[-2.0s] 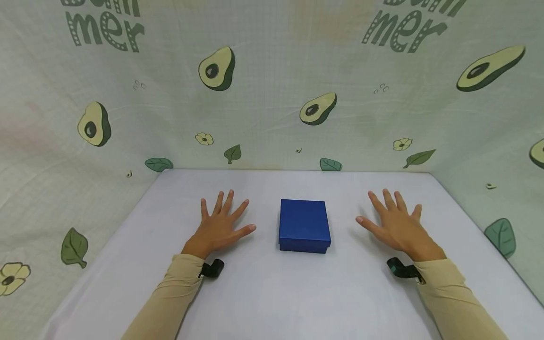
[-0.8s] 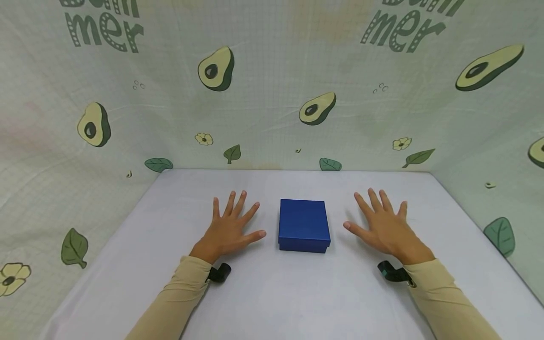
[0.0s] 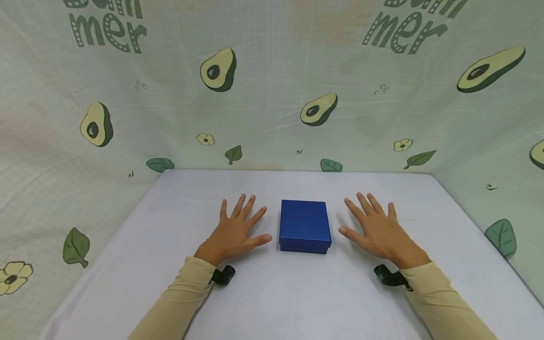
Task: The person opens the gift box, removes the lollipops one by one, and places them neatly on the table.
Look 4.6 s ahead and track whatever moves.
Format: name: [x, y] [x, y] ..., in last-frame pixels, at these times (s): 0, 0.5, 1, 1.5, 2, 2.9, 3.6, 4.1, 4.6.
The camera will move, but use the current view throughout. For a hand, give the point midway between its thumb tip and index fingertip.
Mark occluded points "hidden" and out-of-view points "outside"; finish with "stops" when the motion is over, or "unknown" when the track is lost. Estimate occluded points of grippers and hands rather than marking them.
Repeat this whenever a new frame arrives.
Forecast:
left hand: [268, 224] [268, 226] [271, 229] [281, 228] [286, 225] [289, 222] stops
right hand: [347, 216] [346, 216] [340, 215] [332, 220] stops

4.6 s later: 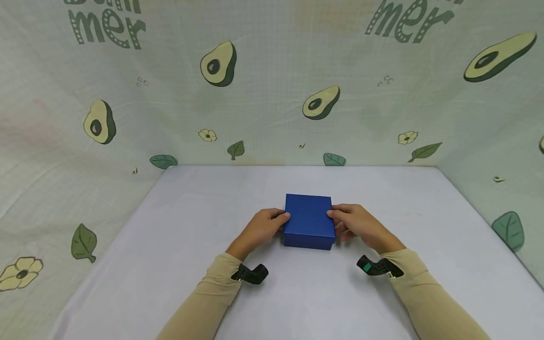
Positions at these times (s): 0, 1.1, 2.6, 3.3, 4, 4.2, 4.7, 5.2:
blue gift box lid: [309, 216] [308, 216] [310, 213] [310, 210] [311, 205] [310, 201] stops
left hand: [290, 215] [286, 214] [299, 226] [296, 218] [296, 210] [295, 207] [289, 200] [284, 198]
right hand: [332, 212] [332, 210] [333, 211] [334, 207] [336, 202] [337, 198] [337, 191] [334, 190]

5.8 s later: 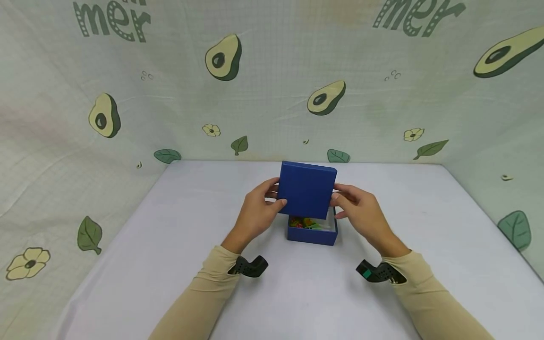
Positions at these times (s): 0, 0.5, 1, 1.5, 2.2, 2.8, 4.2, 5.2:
blue gift box lid: [307, 191] [307, 188] [307, 188] [307, 187] [308, 187] [301, 190] [279, 197] [253, 198]
left hand: [284, 191] [282, 188] [282, 188] [286, 186] [284, 183] [276, 181] [259, 185] [236, 183]
right hand: [335, 190] [334, 190] [335, 190] [333, 190] [333, 188] [326, 195] [302, 212] [273, 217]

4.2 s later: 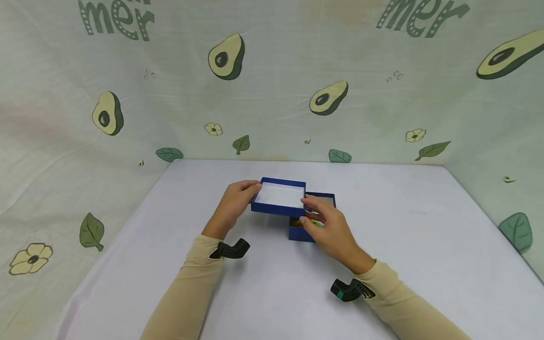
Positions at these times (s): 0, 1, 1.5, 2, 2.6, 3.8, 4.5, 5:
blue gift box lid: [280, 196] [254, 197] [250, 203] [251, 206] [250, 210] stops
left hand: [261, 184] [237, 182] [234, 187] [236, 195] [233, 197] [233, 193] [242, 187] [259, 193]
right hand: [303, 211] [274, 216] [269, 220] [270, 222] [266, 228] [263, 233] [270, 220] [287, 207]

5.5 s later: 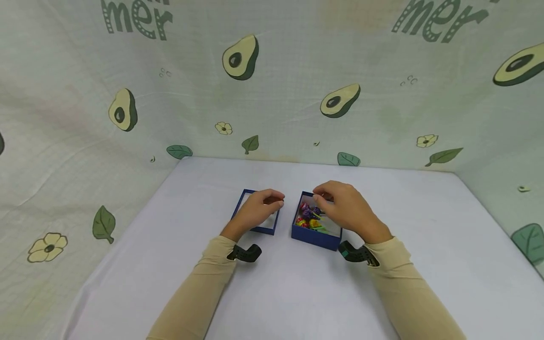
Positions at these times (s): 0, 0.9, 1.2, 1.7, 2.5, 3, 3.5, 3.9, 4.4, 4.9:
left hand: [285, 202] [298, 214] [302, 213] stops
right hand: [316, 198] [325, 198] [327, 197] [326, 199] [323, 209] [325, 212] [324, 214] [324, 214] [324, 212] [320, 208]

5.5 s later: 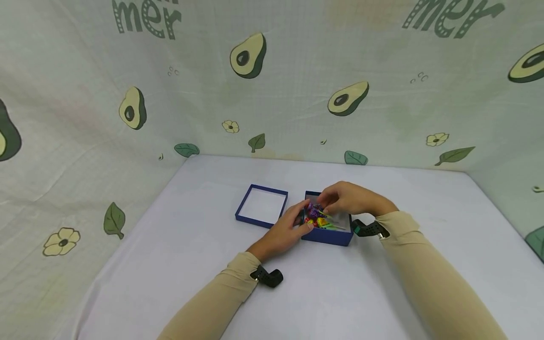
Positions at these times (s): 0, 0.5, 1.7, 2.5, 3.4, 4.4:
purple-wrapped lollipop: [314, 213] [314, 213] [313, 213] [313, 212] [315, 208] [318, 200]
right hand: [325, 210] [321, 213] [318, 218] [318, 216] [319, 212] [320, 200]

